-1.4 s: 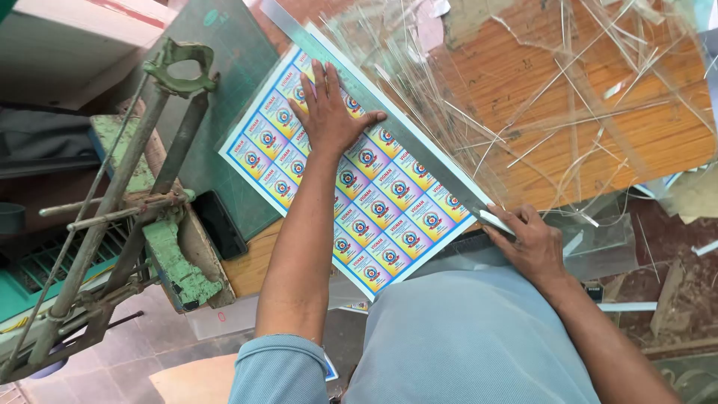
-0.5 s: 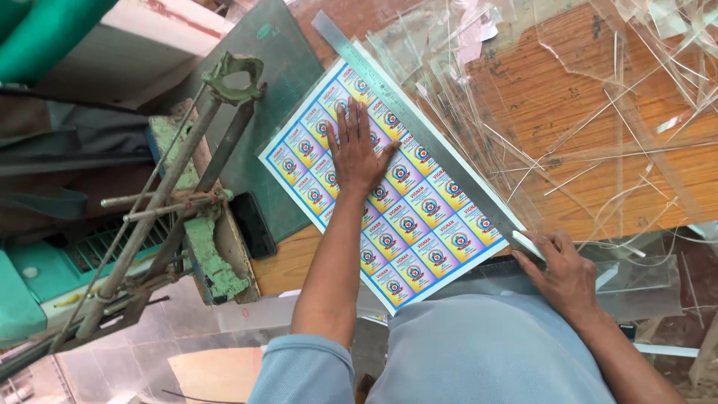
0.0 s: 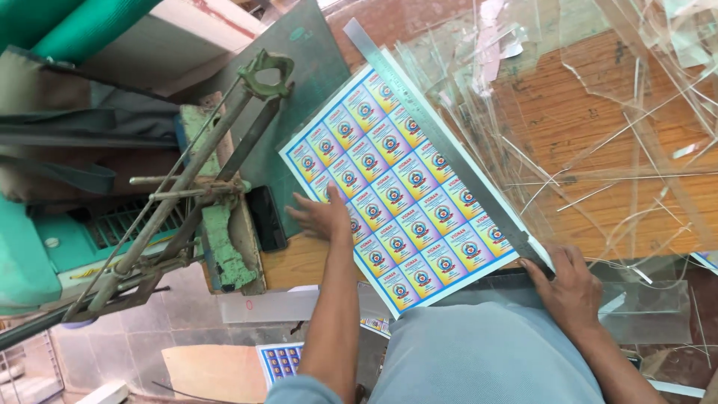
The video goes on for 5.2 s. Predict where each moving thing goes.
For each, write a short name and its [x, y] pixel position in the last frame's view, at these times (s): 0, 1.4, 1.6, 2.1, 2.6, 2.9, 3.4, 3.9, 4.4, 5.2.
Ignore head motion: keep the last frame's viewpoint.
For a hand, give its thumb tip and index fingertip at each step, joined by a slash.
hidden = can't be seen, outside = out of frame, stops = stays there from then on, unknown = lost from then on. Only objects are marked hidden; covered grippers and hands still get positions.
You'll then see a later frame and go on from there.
long steel ruler: [443, 144] [436, 139] [448, 144] [421, 146] [419, 139] [423, 141] [424, 139] [424, 137] [426, 138] [437, 149]
white utility knife: [540, 252] [544, 252] [568, 259] [539, 249] [530, 246] [535, 246] [535, 248] [537, 248] [538, 247] [555, 238]
left hand: [333, 183]/[291, 191] [408, 128]/[368, 100] [412, 138]/[370, 101] [406, 128]/[373, 96] [427, 137]/[373, 89] [431, 136]/[374, 89] [431, 137]/[378, 88] [433, 137]/[381, 88] [436, 141]/[382, 87] [433, 146]/[373, 88]
right hand: [525, 265]/[545, 247] [530, 260]/[534, 245] [543, 265]/[539, 253] [528, 252]/[529, 233] [520, 254]/[529, 230] [525, 251]/[532, 230] [526, 255]/[532, 232] [527, 256]/[534, 233] [527, 256]/[536, 234] [542, 240]/[550, 222]

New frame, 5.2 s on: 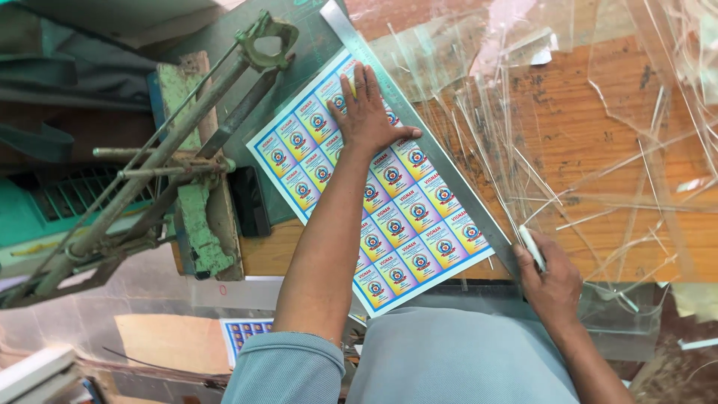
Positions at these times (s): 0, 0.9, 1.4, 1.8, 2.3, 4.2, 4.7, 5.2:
white utility knife: [532, 247] [388, 61] hidden hidden hidden hidden hidden [511, 265]
left hand: [422, 138]/[365, 66] [415, 141]/[360, 67] [413, 143]/[363, 71] [415, 144]/[363, 71] [402, 134]/[364, 67] [414, 128]/[374, 70] [413, 131]/[366, 57] [406, 124]/[353, 68]
right hand: [518, 248]/[529, 231] [392, 72]/[387, 49] [365, 60]/[360, 40] [368, 69]/[367, 46] [396, 122]/[395, 86] [515, 278]/[503, 243] [521, 281]/[506, 247] [520, 282]/[515, 251]

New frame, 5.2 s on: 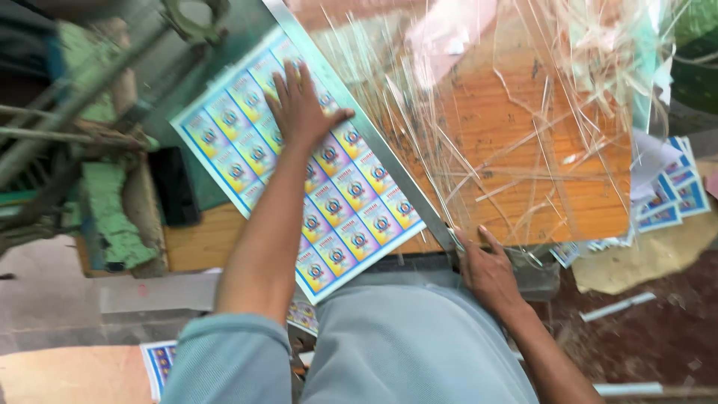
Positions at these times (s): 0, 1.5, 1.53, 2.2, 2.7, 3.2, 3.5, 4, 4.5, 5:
colorful printed label sheet: [301, 166] [251, 114] [260, 112] [307, 135] [321, 191] [307, 186] [307, 184] [300, 187] [311, 189] [310, 192]
long steel ruler: [365, 126] [365, 126] [365, 126] [365, 126] [365, 126] [365, 126] [365, 126] [475, 95] [472, 115] [378, 123]
white utility knife: [457, 240] [536, 218] [542, 217] [587, 213] [654, 249] [698, 273] [620, 227] [524, 201] [528, 218] [453, 228]
left hand: [352, 117]/[298, 65] [140, 166]/[137, 143] [148, 162]/[146, 139] [213, 161]/[211, 144] [250, 168]/[253, 152] [254, 159]/[258, 148] [266, 131]/[257, 109] [255, 118]/[257, 108] [292, 118]/[293, 108] [367, 136]/[347, 97]
right hand: [465, 255]/[459, 227] [533, 227]/[540, 225] [537, 224]/[544, 223] [554, 211]/[551, 214] unknown

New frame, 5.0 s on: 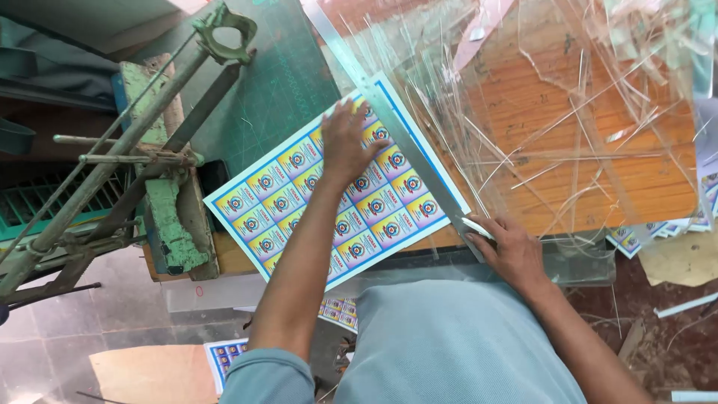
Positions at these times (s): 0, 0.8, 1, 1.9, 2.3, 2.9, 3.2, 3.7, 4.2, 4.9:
long steel ruler: [395, 126] [405, 123] [408, 120] [410, 122] [408, 119] [405, 135] stops
white utility knife: [477, 228] [478, 229] [478, 230] [479, 230] [479, 225] [392, 82] hidden hidden hidden [468, 216]
left hand: [385, 140]/[362, 103] [426, 158]/[385, 93] [426, 158]/[386, 93] [427, 156]/[384, 94] [427, 150]/[388, 95] [421, 155]/[379, 89] [420, 155]/[379, 88] [420, 153]/[381, 86] [425, 159]/[378, 85] [344, 226]/[304, 216]
right hand: [470, 236]/[471, 214] [468, 247]/[472, 215] [469, 247]/[472, 215] [474, 244]/[475, 215] [474, 235]/[475, 208] [402, 103]/[399, 78] [391, 95]/[387, 70] [417, 133]/[409, 106] [482, 249]/[475, 219] [465, 229]/[476, 207]

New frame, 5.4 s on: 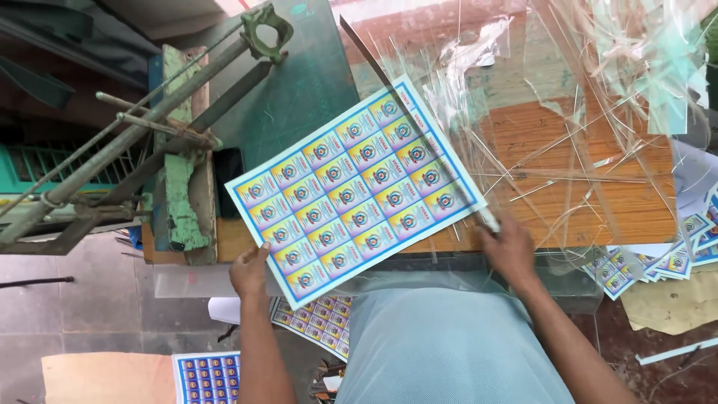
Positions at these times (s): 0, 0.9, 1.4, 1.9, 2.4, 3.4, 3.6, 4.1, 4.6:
colorful printed label sheet: [353, 193] [289, 182] [267, 134] [231, 131] [354, 156] [412, 218] [396, 252] [387, 253] [397, 266]
long steel ruler: [420, 129] [527, 111] stops
white utility knife: [489, 219] [516, 165] [457, 175] [684, 191] [642, 175] [567, 193] stops
left hand: [269, 245]/[257, 249] [156, 245]/[151, 243] [34, 174]/[1, 172] outside [257, 37]/[264, 35] [338, 257]/[327, 266] [323, 300]/[315, 313] [351, 344]/[362, 299] [369, 336]/[386, 323]
right hand: [478, 229]/[492, 222] [497, 171]/[509, 160] [451, 197]/[450, 177] [645, 193]/[695, 180] [624, 174]/[636, 169] [487, 225]/[491, 167] [489, 287]/[455, 251] [417, 317]/[413, 310] [396, 339]/[413, 314]

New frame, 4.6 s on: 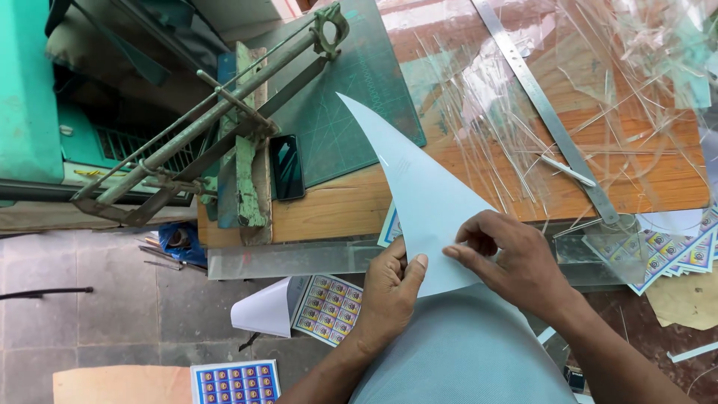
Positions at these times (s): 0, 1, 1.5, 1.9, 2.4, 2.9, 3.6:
colorful printed label sheet: [438, 213] [454, 198] outside outside outside [599, 281] [599, 281]
left hand: [422, 257]/[436, 249] [411, 240]/[412, 208] outside outside/[714, 137] [617, 203]/[583, 163] unknown
right hand: [448, 258]/[460, 240] [610, 262]/[625, 268] [691, 352]/[692, 315] outside outside outside [715, 250]/[712, 247]

